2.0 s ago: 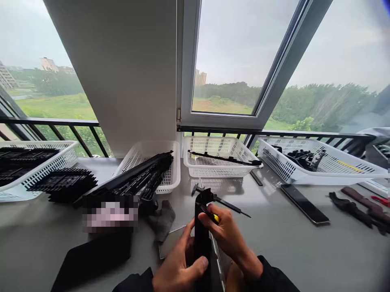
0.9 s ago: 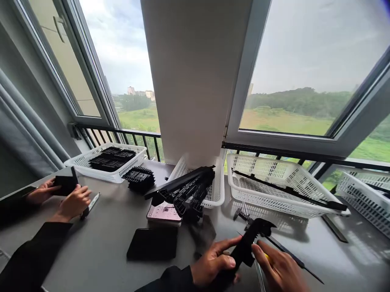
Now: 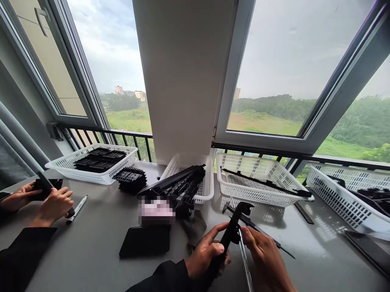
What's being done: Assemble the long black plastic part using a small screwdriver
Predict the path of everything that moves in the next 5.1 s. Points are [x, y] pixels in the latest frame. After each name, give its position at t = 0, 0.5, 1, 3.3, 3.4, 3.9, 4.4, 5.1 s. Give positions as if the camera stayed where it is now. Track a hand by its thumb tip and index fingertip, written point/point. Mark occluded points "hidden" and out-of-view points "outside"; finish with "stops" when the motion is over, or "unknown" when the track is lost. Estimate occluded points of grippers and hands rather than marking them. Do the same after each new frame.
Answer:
long black plastic part: [225, 242] [225, 242] [227, 236] hidden [221, 219] [222, 227] [222, 231] [223, 234]
yellow and black utility knife: [247, 236] [242, 239] [245, 241] [233, 219] [238, 221] [242, 224] [242, 225] [244, 228]
left hand: [224, 247]/[230, 224] [226, 253]/[227, 222] [231, 267]/[229, 223] unknown
right hand: [241, 227]/[250, 247] [237, 234]/[245, 254] [236, 239]/[241, 254] [223, 211]/[236, 230] [228, 211]/[239, 231] [232, 213]/[244, 234] [235, 215]/[244, 236] [236, 217]/[243, 238]

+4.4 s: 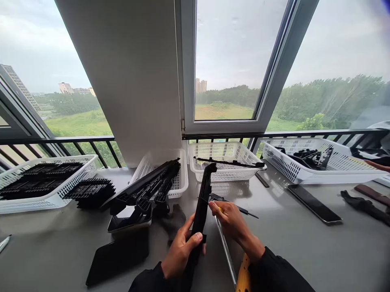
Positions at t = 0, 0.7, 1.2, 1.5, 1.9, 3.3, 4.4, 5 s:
long black plastic part: [199, 221] [200, 223] [208, 229] [212, 229] [212, 227] [211, 229] [210, 220] [200, 214]
yellow and black utility knife: [217, 208] [219, 211] [219, 211] [222, 208] [223, 205] [223, 205] [225, 205] [218, 219]
left hand: [203, 230]/[200, 213] [202, 233]/[202, 215] [216, 249]/[212, 214] [169, 230]/[170, 216] [135, 226]/[131, 206] [133, 221]/[132, 206] [213, 240]/[220, 228] [200, 227]/[209, 223]
right hand: [209, 202]/[220, 218] [210, 203]/[219, 220] [205, 210]/[216, 219] [208, 204]/[220, 215] [210, 202]/[222, 212] [210, 203]/[222, 212] [211, 204]/[219, 216] [208, 212]/[220, 227]

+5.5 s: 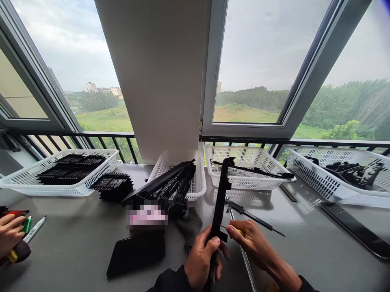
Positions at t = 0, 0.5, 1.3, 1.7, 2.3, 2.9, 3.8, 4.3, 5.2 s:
long black plastic part: [217, 221] [215, 221] [211, 223] [211, 221] [211, 218] [215, 219] [224, 213] [221, 212] [228, 195]
left hand: [222, 233]/[227, 231] [218, 234]/[221, 236] [218, 237]/[222, 223] [218, 237]/[220, 218] [217, 235]/[218, 216] [222, 244]/[223, 218] [233, 251]/[228, 221] [232, 251]/[225, 218] [224, 235]/[223, 215]

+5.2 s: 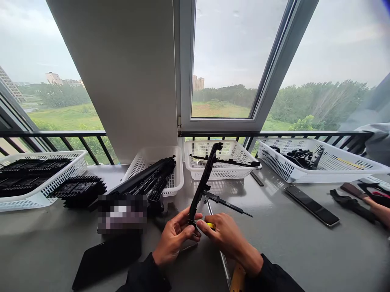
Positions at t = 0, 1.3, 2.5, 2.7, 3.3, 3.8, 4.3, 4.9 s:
long black plastic part: [202, 188] [188, 188] [187, 192] [191, 192] [204, 201] [201, 200] stops
yellow and black utility knife: [209, 225] [202, 226] [209, 223] [212, 217] [213, 219] [215, 216] [217, 216] [212, 212]
left hand: [196, 227]/[198, 208] [199, 232]/[199, 215] [204, 241]/[197, 214] [203, 243]/[200, 219] [197, 225]/[203, 221] [196, 225]/[200, 209] [194, 226]/[199, 212] [194, 227]/[198, 214]
right hand: [196, 220]/[213, 235] [188, 223]/[200, 235] [196, 217]/[208, 234] [200, 211]/[209, 229] [202, 211]/[212, 227] [206, 208]/[214, 226] [209, 208]/[216, 225] [207, 209]/[200, 205]

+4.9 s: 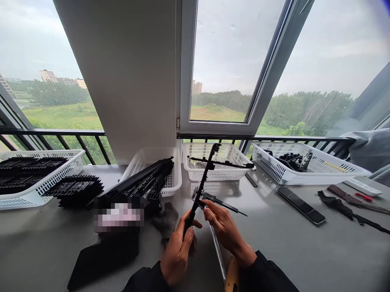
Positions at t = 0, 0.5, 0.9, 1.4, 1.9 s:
long black plastic part: [197, 198] [192, 203] [193, 202] [193, 201] [188, 208]
yellow and black utility knife: [209, 211] [211, 221] [209, 220] [211, 220] [208, 223]
left hand: [192, 224]/[195, 212] [194, 224]/[191, 204] [192, 222]/[192, 203] [194, 224]/[191, 203] [196, 224]/[196, 222]
right hand: [204, 208]/[197, 204] [200, 217]/[197, 220] [200, 216]/[205, 229] [201, 216]/[204, 229] [194, 221]/[203, 234]

